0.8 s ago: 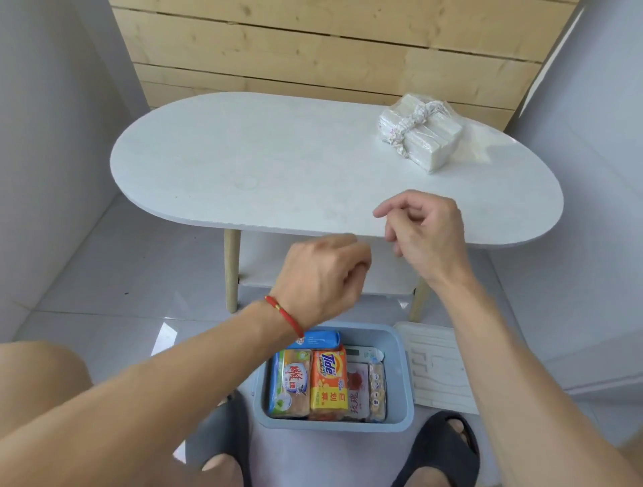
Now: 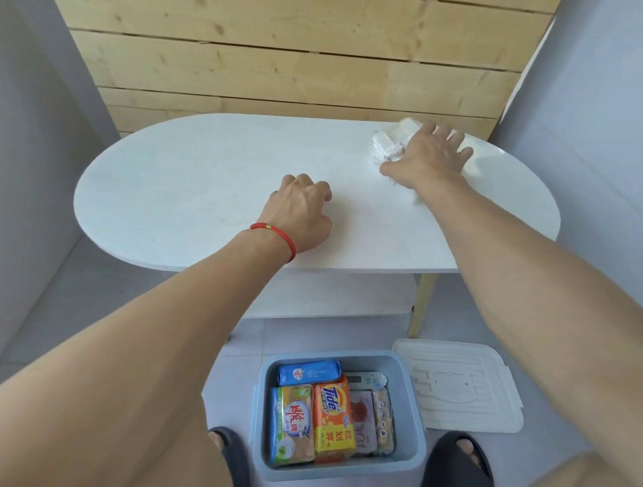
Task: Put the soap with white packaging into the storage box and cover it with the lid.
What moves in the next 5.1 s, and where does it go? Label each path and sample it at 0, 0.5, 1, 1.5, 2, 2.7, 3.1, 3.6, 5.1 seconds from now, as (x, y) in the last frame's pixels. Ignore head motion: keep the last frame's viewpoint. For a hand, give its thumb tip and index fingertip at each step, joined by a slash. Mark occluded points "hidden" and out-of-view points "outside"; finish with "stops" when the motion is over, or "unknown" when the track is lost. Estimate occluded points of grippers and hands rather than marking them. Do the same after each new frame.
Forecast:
white plastic-wrapped soap pack: (404, 151) (435, 258) (393, 412) (370, 396) (363, 371) (363, 371) (363, 371) (371, 373) hidden
white plastic box lid: (458, 385) (458, 385) (458, 385) (458, 385) (458, 385) (458, 385) (454, 389) (473, 371) (329, 370)
blue storage box: (339, 414) (339, 414) (339, 414) (339, 414) (337, 413) (328, 371) (332, 380) stops
left hand: (316, 213)/(325, 192) (358, 278)/(360, 278) (300, 409)/(316, 384) (292, 413)/(309, 382) (277, 387)/(263, 378) (262, 360)/(255, 356) (323, 400)/(332, 369) (380, 383)/(382, 360) (327, 371)/(335, 337)
right hand: (388, 170)/(428, 139) (408, 271)/(440, 254) (375, 417)/(393, 412) (354, 406)/(388, 370) (402, 412)/(403, 371) (433, 372)/(426, 369) (433, 436)/(423, 416) (490, 352)/(508, 348) (392, 368)/(388, 356)

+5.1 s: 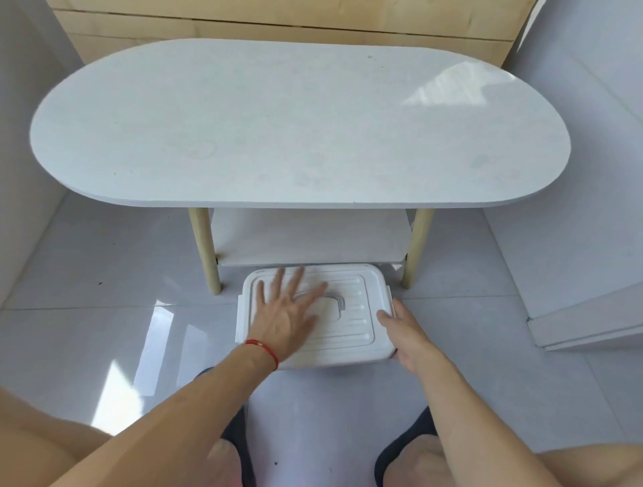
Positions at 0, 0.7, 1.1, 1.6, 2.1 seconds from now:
left hand: (313, 315)/(323, 282) (323, 347)/(347, 301) (295, 314)/(284, 283) (265, 310)/(244, 329) (247, 308)/(246, 324)
right hand: (380, 313)/(377, 302) (389, 312)/(401, 292) (391, 311)/(397, 289) (390, 311)/(396, 290) (390, 319)/(400, 297)

